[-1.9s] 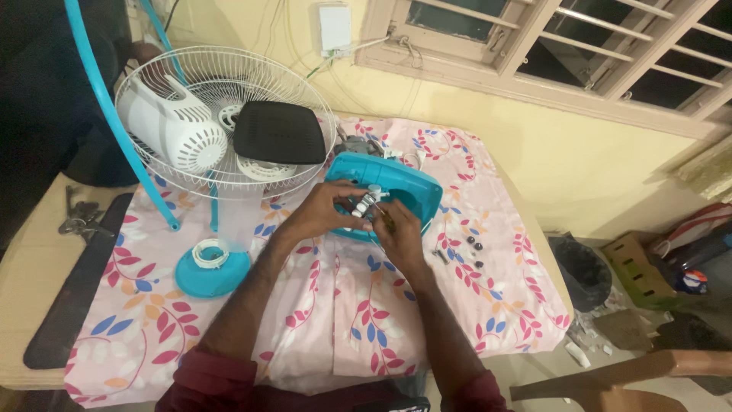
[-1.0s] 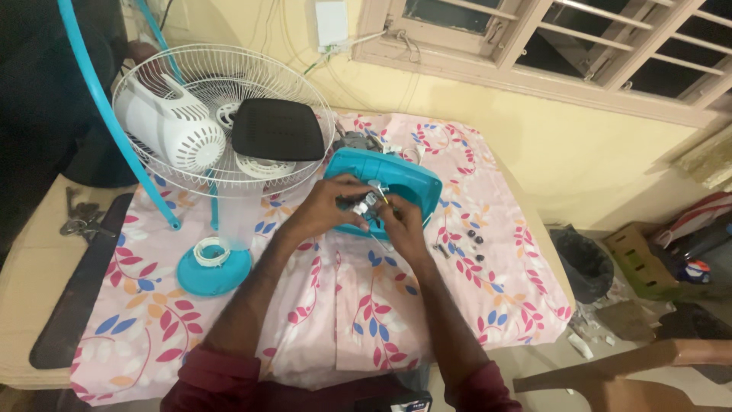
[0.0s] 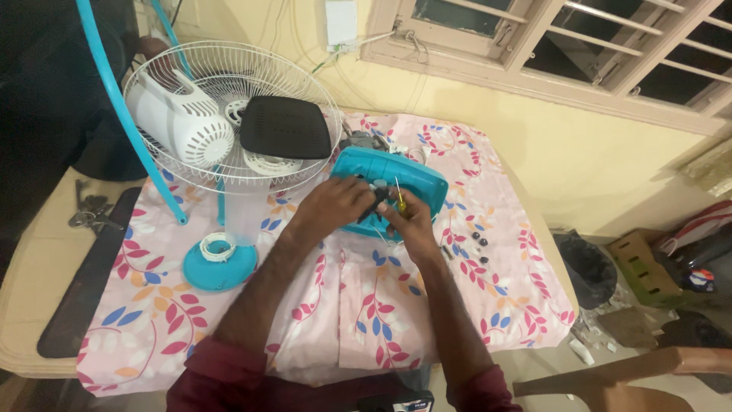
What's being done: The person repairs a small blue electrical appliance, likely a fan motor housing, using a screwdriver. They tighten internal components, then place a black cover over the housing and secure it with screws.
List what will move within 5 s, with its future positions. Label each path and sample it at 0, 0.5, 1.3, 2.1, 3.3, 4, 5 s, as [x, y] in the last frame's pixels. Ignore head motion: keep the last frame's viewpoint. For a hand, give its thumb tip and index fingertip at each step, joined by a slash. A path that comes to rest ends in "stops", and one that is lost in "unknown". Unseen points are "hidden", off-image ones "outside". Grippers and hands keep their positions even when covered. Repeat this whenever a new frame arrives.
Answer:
yellow-handled screwdriver: [400, 199] [393, 201] [390, 197] [417, 204] [393, 209] [390, 211] [375, 215]
left hand: [361, 205]/[366, 197] [345, 174]/[329, 148] [359, 189]/[352, 169] [368, 208]/[355, 178] stops
right hand: [381, 206]/[381, 194] [377, 202]/[382, 188] [378, 199]/[383, 184] [395, 202]/[400, 195] [379, 210]/[382, 205] [371, 213]/[380, 200] [362, 225]/[384, 195]

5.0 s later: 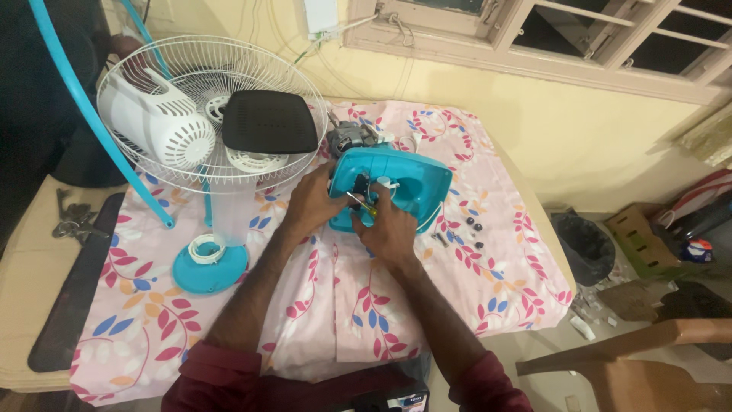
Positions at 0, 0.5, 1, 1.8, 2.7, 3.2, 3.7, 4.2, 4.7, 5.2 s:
yellow-handled screwdriver: [366, 206] [368, 208] [387, 210] [402, 254] [391, 266] stops
small metal screw: hidden hidden hidden hidden hidden [421, 202] [356, 177] [356, 175] [355, 174] hidden
right hand: [354, 217]/[374, 185] [352, 217]/[373, 186] [369, 206]/[380, 193] [394, 262]/[396, 250] [458, 237]/[453, 235] [424, 203]/[421, 196] [358, 177]/[363, 169] stops

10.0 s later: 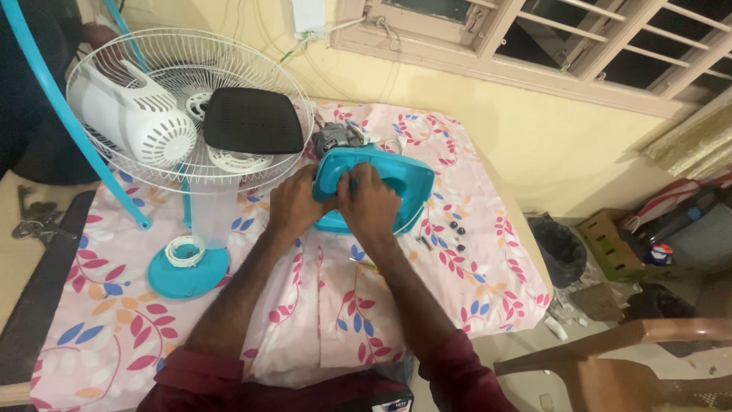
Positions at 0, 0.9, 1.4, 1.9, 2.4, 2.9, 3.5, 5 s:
small metal screw: hidden hidden hidden hidden [437, 234] [450, 206] [407, 218] [342, 216]
right hand: [345, 175]/[355, 180] [343, 177]/[355, 179] [342, 174]/[351, 180] [435, 203]/[440, 199] [440, 236]/[439, 232] [464, 202]/[453, 200] [407, 224]/[416, 208] [346, 222]/[343, 216]

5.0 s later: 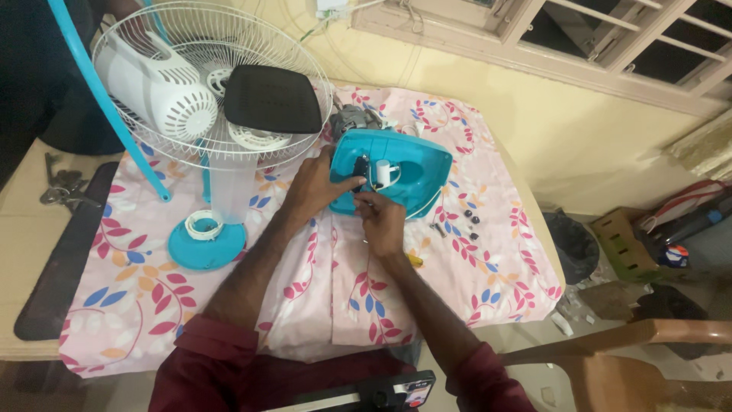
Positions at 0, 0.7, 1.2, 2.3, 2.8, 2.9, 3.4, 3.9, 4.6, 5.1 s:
yellow-handled screwdriver: [413, 260] [413, 260] [413, 260] [413, 260] [413, 260] [413, 260] [413, 260] [406, 223] [398, 187] [400, 186]
right hand: [360, 202]/[358, 196] [356, 199]/[358, 197] [355, 195]/[360, 200] [353, 204]/[359, 200] [353, 202]/[361, 200] [352, 197]/[359, 201] [353, 197]/[362, 206] [403, 231]/[402, 225] [379, 187]/[387, 185] [379, 185]/[388, 184]

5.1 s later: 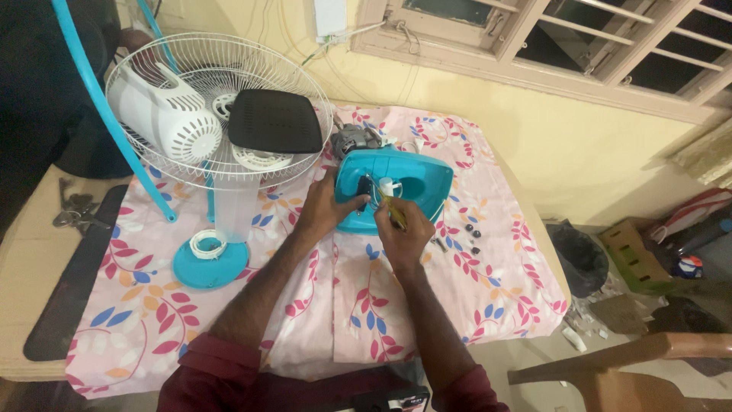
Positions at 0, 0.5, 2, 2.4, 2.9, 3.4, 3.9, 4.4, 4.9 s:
yellow-handled screwdriver: [392, 212] [392, 212] [376, 194] [380, 200] [383, 196] [379, 191] [379, 194] [387, 198] [384, 192]

